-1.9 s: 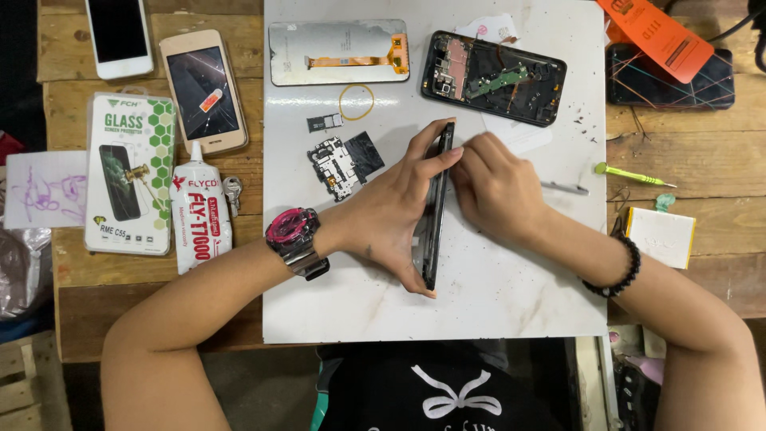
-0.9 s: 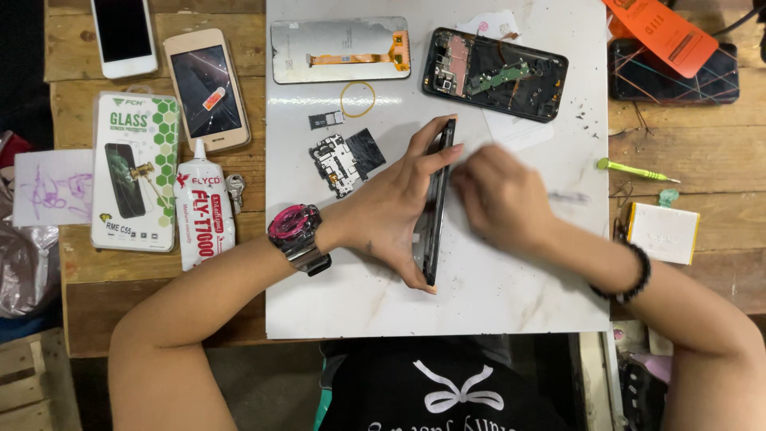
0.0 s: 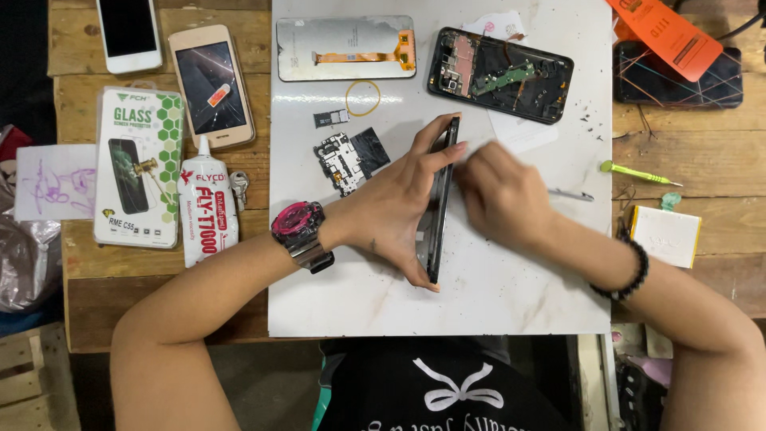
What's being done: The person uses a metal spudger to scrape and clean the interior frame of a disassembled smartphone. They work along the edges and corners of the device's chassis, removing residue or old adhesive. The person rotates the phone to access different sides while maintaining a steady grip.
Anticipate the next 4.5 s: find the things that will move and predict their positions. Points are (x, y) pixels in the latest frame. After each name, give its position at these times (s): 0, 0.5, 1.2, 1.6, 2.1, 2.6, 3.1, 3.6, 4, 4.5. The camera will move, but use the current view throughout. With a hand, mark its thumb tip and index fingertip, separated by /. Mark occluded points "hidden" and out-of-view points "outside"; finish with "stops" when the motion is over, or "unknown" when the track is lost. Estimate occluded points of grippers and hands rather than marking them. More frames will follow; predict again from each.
metal spudger: (557, 193) (557, 186) (557, 206) (553, 202) (553, 190) (552, 188) (554, 203) (553, 221) (559, 184) (570, 176)
right hand: (466, 181)/(464, 176) (467, 167)/(468, 166) (464, 198)/(465, 197) (462, 191)/(467, 193) (465, 182)/(467, 177) (463, 176)/(463, 168) (466, 196)/(465, 192) (462, 204)/(464, 204) (472, 164)/(471, 158) (475, 154)/(471, 149)

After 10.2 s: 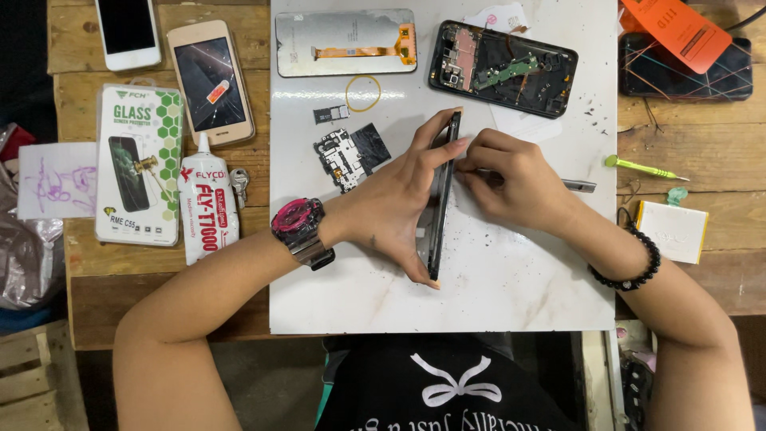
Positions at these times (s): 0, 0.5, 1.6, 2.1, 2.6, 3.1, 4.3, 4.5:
metal spudger: (569, 184) (562, 178) (559, 193) (555, 189) (554, 202) (554, 201) (562, 194) (561, 195)
left hand: (428, 290)/(460, 136) (428, 291)/(459, 136) (433, 286)/(456, 129) (433, 283)/(454, 128) (431, 282)/(453, 131) (430, 282)/(446, 124) (431, 280)/(451, 125) (430, 283)/(452, 127)
right hand: (469, 178)/(463, 170) (467, 175)/(464, 169) (462, 189)/(459, 181) (461, 182)/(459, 176) (458, 199)/(455, 194) (456, 207)/(452, 202) (462, 192)/(453, 182) (461, 201)/(453, 190)

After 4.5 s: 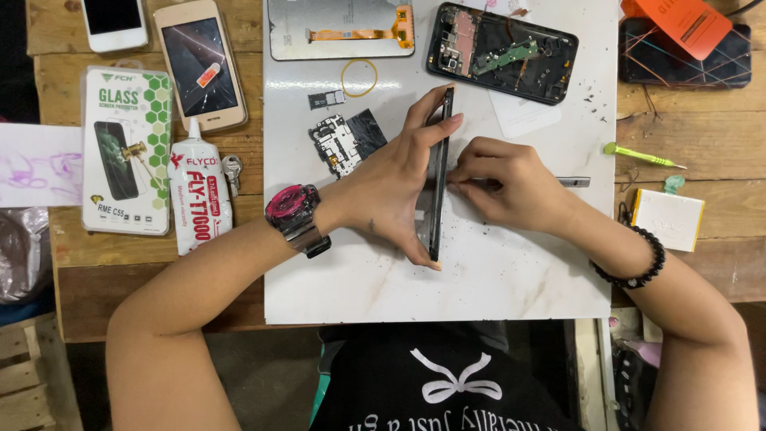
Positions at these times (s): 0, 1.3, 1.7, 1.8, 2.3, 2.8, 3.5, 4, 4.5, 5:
metal spudger: (563, 182) (554, 200) (554, 206) (553, 204) (551, 209) (559, 205) (550, 204) (552, 213) stops
left hand: (429, 272)/(453, 112) (430, 264)/(446, 105) (430, 261)/(450, 108) (429, 261)/(449, 108) (430, 262)/(449, 109) (429, 259)/(451, 111) (448, 208)/(457, 198) (441, 200)/(457, 186) (452, 205)/(443, 127) (449, 213)/(458, 126)
right hand: (461, 190)/(453, 178) (459, 221)/(450, 213) (456, 224)/(447, 217) (454, 223)/(450, 217) (454, 224)/(448, 216) (460, 220)/(450, 211) (457, 228)/(461, 219) (463, 227)/(463, 221) (457, 222)/(465, 217) (462, 223)/(457, 214)

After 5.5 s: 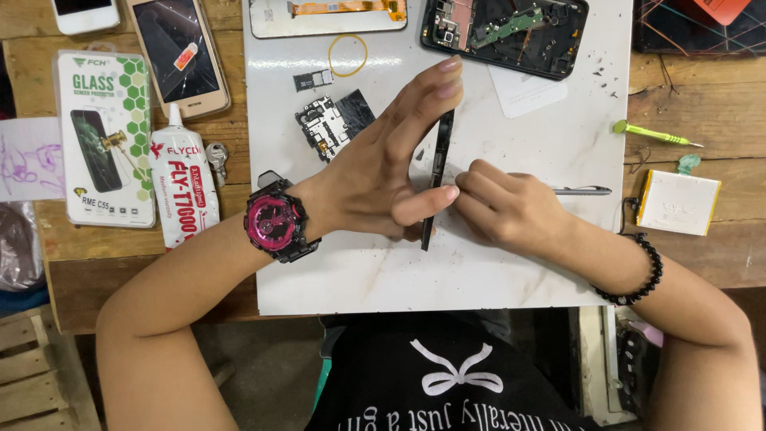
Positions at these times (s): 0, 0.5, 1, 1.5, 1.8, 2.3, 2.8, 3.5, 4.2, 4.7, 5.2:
black smartphone chassis: (440, 157) (440, 154) (442, 155) (446, 172) (443, 160) (449, 158) (457, 160) (443, 173) (440, 166) (424, 152) (422, 159)
metal spudger: (561, 190) (560, 190) (558, 197) (556, 205) (575, 194) (491, 140) (501, 136) (608, 95) (582, 120) (521, 134) (530, 128)
left hand: (451, 190)/(443, 102) (450, 189)/(444, 97) (450, 190)/(445, 105) (447, 210)/(445, 140) (434, 189)/(437, 198) (437, 217)/(458, 135) (424, 250)/(431, 83) (437, 252)/(476, 122) (437, 245)/(463, 119) (434, 231)/(447, 100) (438, 233)/(442, 97)
right hand: (461, 203)/(464, 196) (462, 197)/(469, 195) (466, 208)/(464, 200) (459, 217)/(461, 211) (470, 198)/(463, 183) (459, 176)/(465, 152) (464, 159)/(451, 137) (628, 100)/(628, 41) (568, 120)/(594, 40) (524, 93)/(521, 81) (501, 122)/(496, 109)

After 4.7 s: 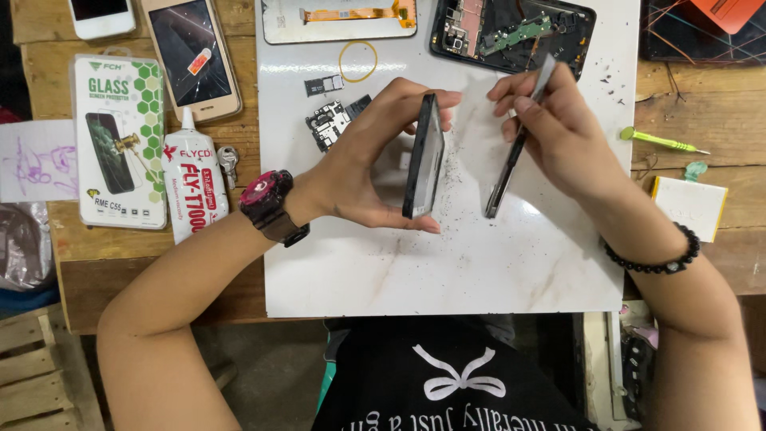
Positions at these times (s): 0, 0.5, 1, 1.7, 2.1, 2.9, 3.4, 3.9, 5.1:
metal spudger: (519, 140) (528, 134) (508, 151) (507, 162) (506, 162) (505, 172) (506, 168) (502, 178) (501, 180)
right hand: (522, 100)/(519, 89) (500, 128)/(494, 115) (465, 153)/(463, 144) (463, 162)/(463, 152) (463, 165)/(460, 156) (459, 174)/(455, 167) (462, 171)/(462, 166) (458, 186)/(457, 181) (456, 191)/(452, 183)

